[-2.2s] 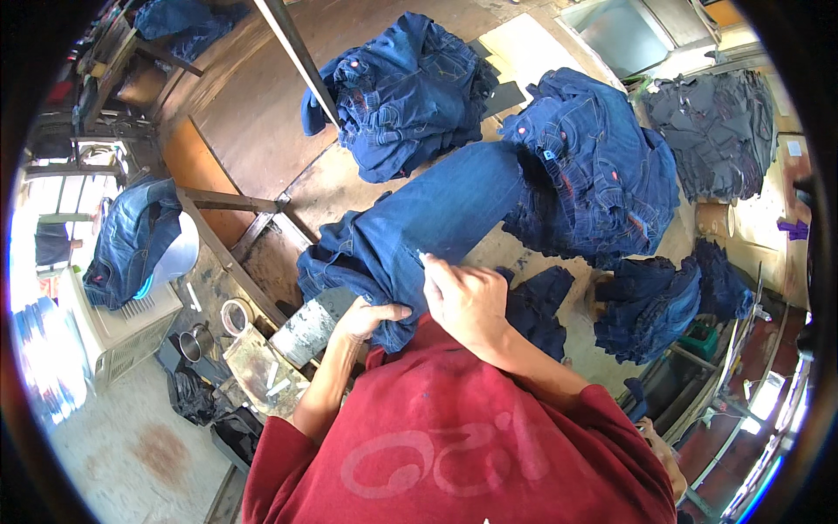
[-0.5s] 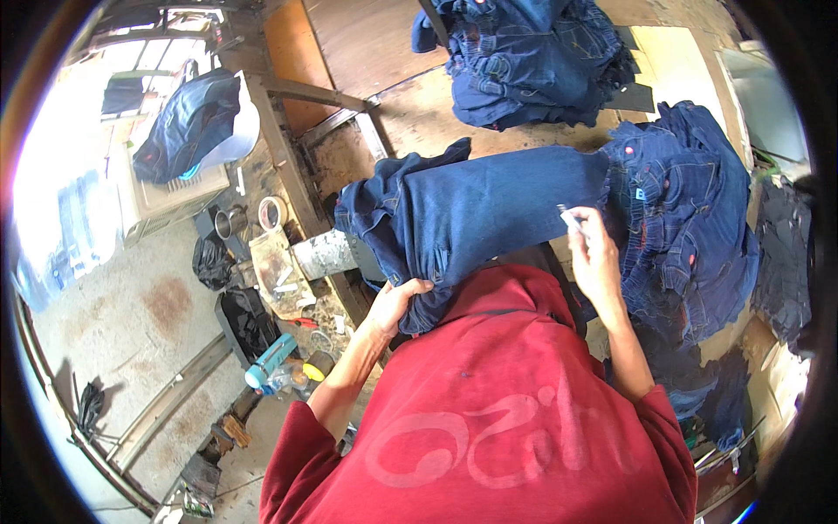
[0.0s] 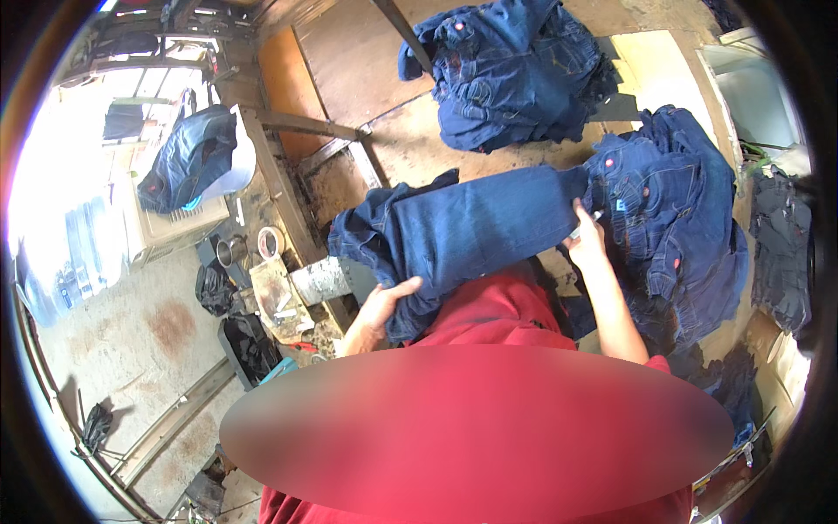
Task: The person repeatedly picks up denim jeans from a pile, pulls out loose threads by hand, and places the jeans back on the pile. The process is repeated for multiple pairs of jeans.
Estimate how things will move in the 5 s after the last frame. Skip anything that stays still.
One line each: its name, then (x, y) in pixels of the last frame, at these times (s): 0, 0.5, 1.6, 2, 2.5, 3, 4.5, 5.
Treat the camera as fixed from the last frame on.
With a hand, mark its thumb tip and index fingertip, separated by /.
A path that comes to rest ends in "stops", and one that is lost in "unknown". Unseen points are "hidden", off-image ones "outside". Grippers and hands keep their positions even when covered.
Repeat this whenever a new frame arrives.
blue denim jeans: (452, 236) (628, 148) (513, 57) stops
blue denim jeans: (687, 236) (687, 236) (687, 236) (684, 239) (681, 237) (717, 195) (618, 180) (594, 226)
small white-handled blade: (596, 216) hidden hidden hidden hidden (796, 234) (553, 225) (521, 285)
left hand: (407, 276)/(410, 270) (503, 143)/(514, 143) (445, 149)/(440, 140) (509, 160)/(505, 150) (502, 176)/(500, 165) unknown

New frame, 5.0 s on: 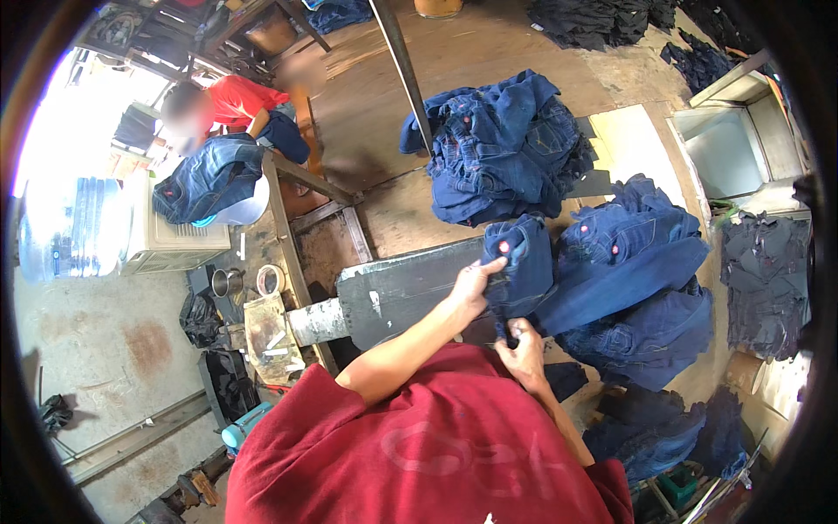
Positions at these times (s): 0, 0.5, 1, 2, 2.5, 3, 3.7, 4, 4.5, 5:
blue denim jeans: (576, 282) (521, 276) (505, 277) (462, 283) (462, 282) (447, 282) (481, 278) (494, 278) (498, 269) (538, 260)
small white-handled blade: (512, 338) (466, 336) (497, 346) (550, 320) (575, 275) (568, 285) (653, 245) (671, 251) (698, 260) (724, 231)
left hand: (501, 258)/(503, 253) (444, 272)/(466, 280) (424, 260)/(447, 264) (395, 328)/(403, 321) (367, 303)/(379, 300) (333, 292)/(346, 285) (347, 279)/(359, 273) (333, 281)/(335, 283) (435, 280)/(418, 255) (555, 293)/(553, 262)
right hand: (496, 339)/(508, 330) (441, 351)/(451, 336) (486, 349)/(499, 345) (557, 296)/(539, 309) (567, 255)/(558, 263) (566, 258)/(553, 264) (664, 224)/(652, 221) (693, 214)/(683, 209) (698, 238)/(698, 241) (721, 207)/(725, 216)

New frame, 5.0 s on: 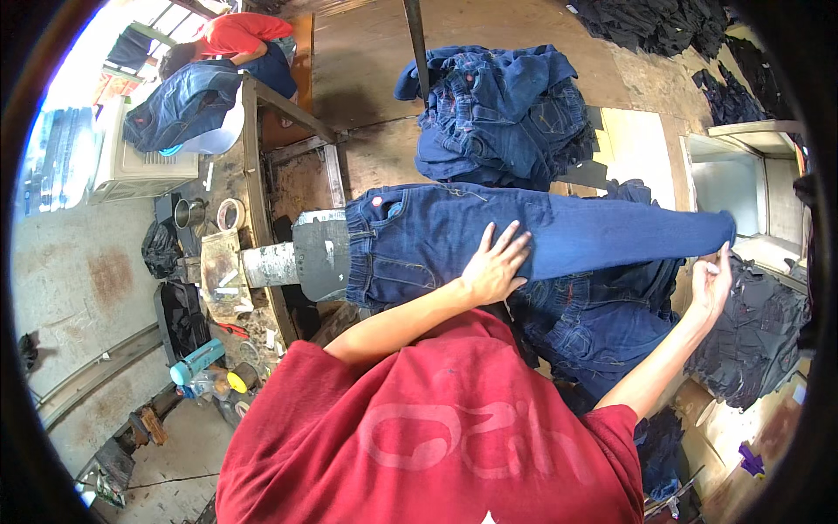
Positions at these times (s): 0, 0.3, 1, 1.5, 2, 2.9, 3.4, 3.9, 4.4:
blue denim jeans: (511, 238) (479, 237) (490, 240) (471, 243) (406, 253) stops
small white-handled blade: (712, 269) (586, 203) (696, 223) (700, 246) (484, 252) (442, 228) (440, 221) (442, 225) (442, 246)
left hand: (520, 277)/(526, 245) (529, 282)/(540, 252) (519, 285)/(539, 247) (373, 256)/(355, 213) (443, 234)/(434, 204) (447, 209)/(437, 202) (447, 207)/(430, 198) (447, 208)/(433, 199) (447, 210)/(435, 203)
right hand: (716, 244)/(718, 254) (524, 197)/(536, 191) (643, 187)/(668, 220) (673, 228)/(680, 242) (480, 262)/(486, 252) (441, 235)/(448, 223) (437, 235)/(439, 224) (440, 236)/(442, 229) (437, 256)/(441, 244)

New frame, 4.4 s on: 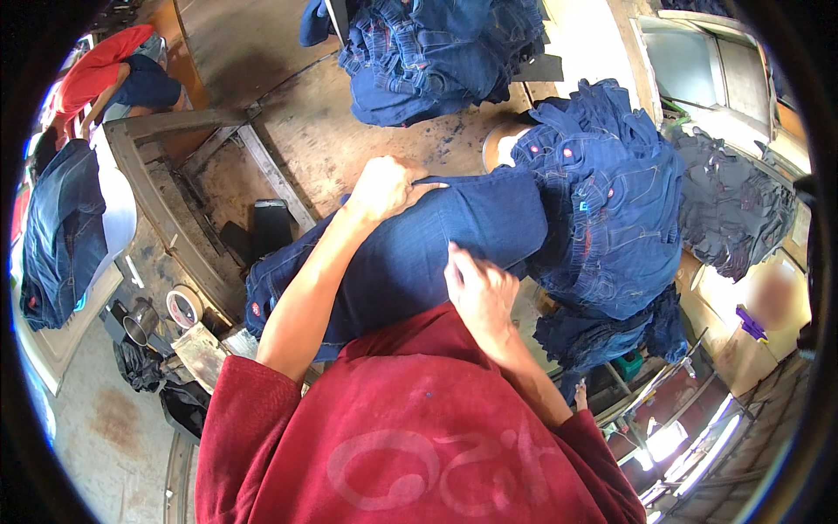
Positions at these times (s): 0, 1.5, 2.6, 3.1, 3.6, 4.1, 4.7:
small white-handled blade: (453, 248) (452, 223) (455, 241) (456, 239) (448, 233) (468, 247) (486, 237)
left hand: (438, 191)/(418, 183) (436, 191)/(424, 179) (429, 268)/(423, 261) (420, 276)/(415, 272) (418, 276)/(411, 272) (470, 282)/(442, 252) (458, 260)/(455, 259)
right hand: (451, 260)/(452, 247) (452, 234)/(454, 235) (452, 242)/(462, 236) (450, 247)/(451, 245) (432, 249)/(440, 256) (457, 250)/(459, 247) (473, 239)/(487, 251)

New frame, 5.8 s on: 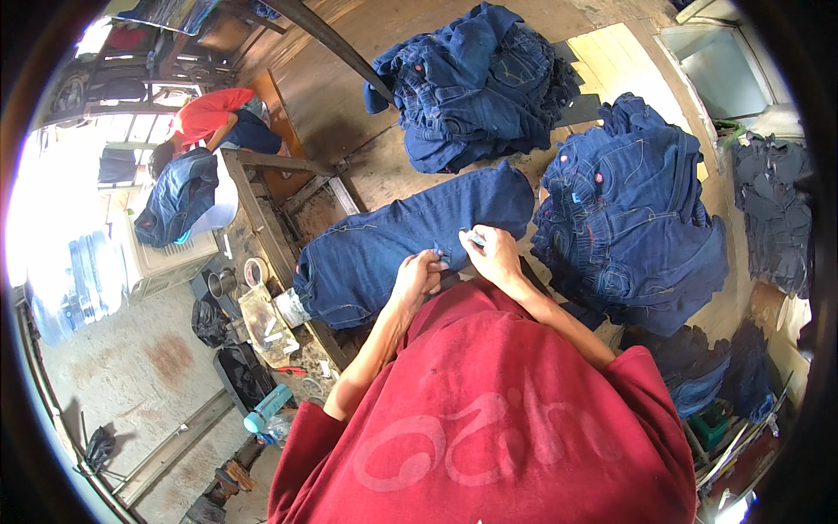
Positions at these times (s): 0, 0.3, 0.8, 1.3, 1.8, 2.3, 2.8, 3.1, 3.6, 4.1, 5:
blue denim jeans: (412, 242) (411, 240) (412, 239) (409, 236) (411, 238) (416, 244) (431, 238) (416, 245) (403, 236) stops
small white-handled blade: (473, 237) (477, 237) (447, 258) (450, 253) (471, 256) (548, 217) (574, 156) (495, 185) (376, 239) (377, 235) (384, 243)
left hand: (435, 251)/(439, 258) (444, 256)/(446, 253) (429, 285)/(430, 231) (429, 282)/(444, 227) (428, 278)/(438, 231) (312, 282)/(309, 282) (356, 252)/(329, 238) (379, 214)/(369, 205) (384, 225)/(383, 211) stops
right hand: (462, 234)/(478, 245) (463, 238)/(478, 243) (449, 268)/(459, 262) (454, 267)/(462, 264) (477, 268)/(479, 261) (537, 211)/(544, 226) (563, 154)/(577, 159) (493, 199)/(496, 190) (377, 246)/(378, 245) (379, 242)/(378, 241) (385, 251)/(387, 251)

